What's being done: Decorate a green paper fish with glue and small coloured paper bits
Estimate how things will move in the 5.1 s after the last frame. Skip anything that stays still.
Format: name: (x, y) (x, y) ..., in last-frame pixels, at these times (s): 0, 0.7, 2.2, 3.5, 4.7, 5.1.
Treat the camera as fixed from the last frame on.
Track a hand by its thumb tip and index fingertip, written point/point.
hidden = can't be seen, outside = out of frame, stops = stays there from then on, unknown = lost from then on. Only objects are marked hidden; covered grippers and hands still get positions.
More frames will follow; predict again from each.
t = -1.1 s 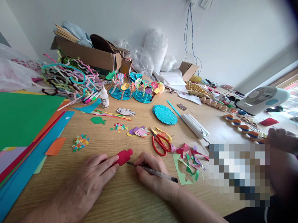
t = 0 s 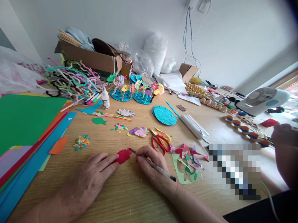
red paper fish: (123, 155) (121, 157) (126, 150) (138, 150) hidden (140, 130)
black pen with clear barrel: (153, 165) (146, 166) (146, 161) (161, 150) (185, 146) (166, 166)
left hand: (98, 170)/(121, 163) (112, 162)/(119, 155) (121, 151)/(125, 151) (131, 150)/(139, 151) unknown
right hand: (139, 158)/(136, 159) (140, 164)/(132, 155) (142, 161)/(135, 149) (149, 149)/(149, 140) (173, 138)/(175, 129) (158, 151)/(152, 153)

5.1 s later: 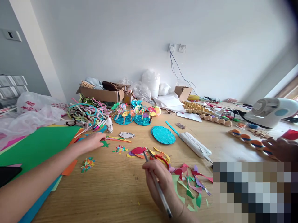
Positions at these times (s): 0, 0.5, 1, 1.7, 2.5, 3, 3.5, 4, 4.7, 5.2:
green paper fish: (104, 144) (105, 143) (107, 149) (127, 177) (122, 178) stops
black pen with clear barrel: (156, 183) (144, 198) (146, 196) (148, 182) (132, 178) (138, 168) (145, 176) (140, 185) (138, 188) (137, 188)
left hand: (102, 143)/(105, 143) (104, 143)/(104, 140) (105, 154)/(102, 153) (124, 176)/(126, 173) (102, 177)/(113, 181) (108, 183)/(121, 186) (104, 172)/(114, 181) (110, 192)/(126, 184) (108, 195)/(125, 186) (107, 196)/(124, 187)
right hand: (149, 169)/(143, 171) (138, 187)/(131, 190) (138, 182)/(128, 183) (134, 179)/(135, 170) (132, 172)/(126, 169) (135, 163)/(132, 163) (132, 173)/(129, 174) (128, 180)/(127, 181) (127, 182)/(124, 183) (126, 182)/(123, 182)

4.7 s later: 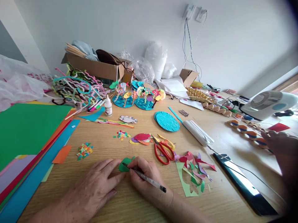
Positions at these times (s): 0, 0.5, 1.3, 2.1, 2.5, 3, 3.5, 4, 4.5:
black pen with clear barrel: (144, 177) (144, 177) (147, 178) (150, 179) (150, 179) (146, 175) (145, 176) (150, 177) (147, 176)
left hand: (111, 183)/(129, 174) (110, 184)/(128, 175) (110, 183)/(126, 175) (106, 180)/(122, 174) (106, 180)/(123, 175) (105, 183)/(124, 175) stops
right hand: (132, 171)/(128, 172) (132, 171)/(128, 171) (135, 173)/(131, 173) (137, 176)/(133, 178) (137, 177)/(133, 178) (133, 170)/(129, 170) (133, 171)/(129, 172) (138, 175)/(134, 177) (135, 170)/(131, 171)

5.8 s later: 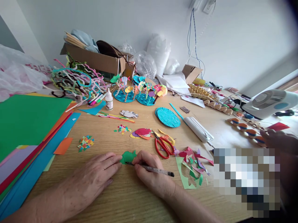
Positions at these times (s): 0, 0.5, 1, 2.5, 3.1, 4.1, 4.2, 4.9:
right hand: (138, 167)/(134, 167) (133, 163)/(129, 163) (137, 167)/(134, 168) (139, 168)/(135, 169) (135, 166)/(131, 166) stops

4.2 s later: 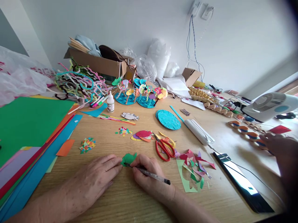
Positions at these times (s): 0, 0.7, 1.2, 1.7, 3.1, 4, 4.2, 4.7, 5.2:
black pen with clear barrel: (149, 173) (149, 173) (148, 173) (148, 173) (148, 173) (149, 173) (148, 174) (154, 170) (149, 169)
right hand: (136, 169)/(132, 170) (136, 169)/(131, 170) (136, 169)/(132, 170) (136, 168)/(131, 170) (135, 169)/(132, 170) (136, 169)/(132, 170) (135, 169)/(132, 170) (140, 164)/(137, 165) (137, 164)/(133, 164)

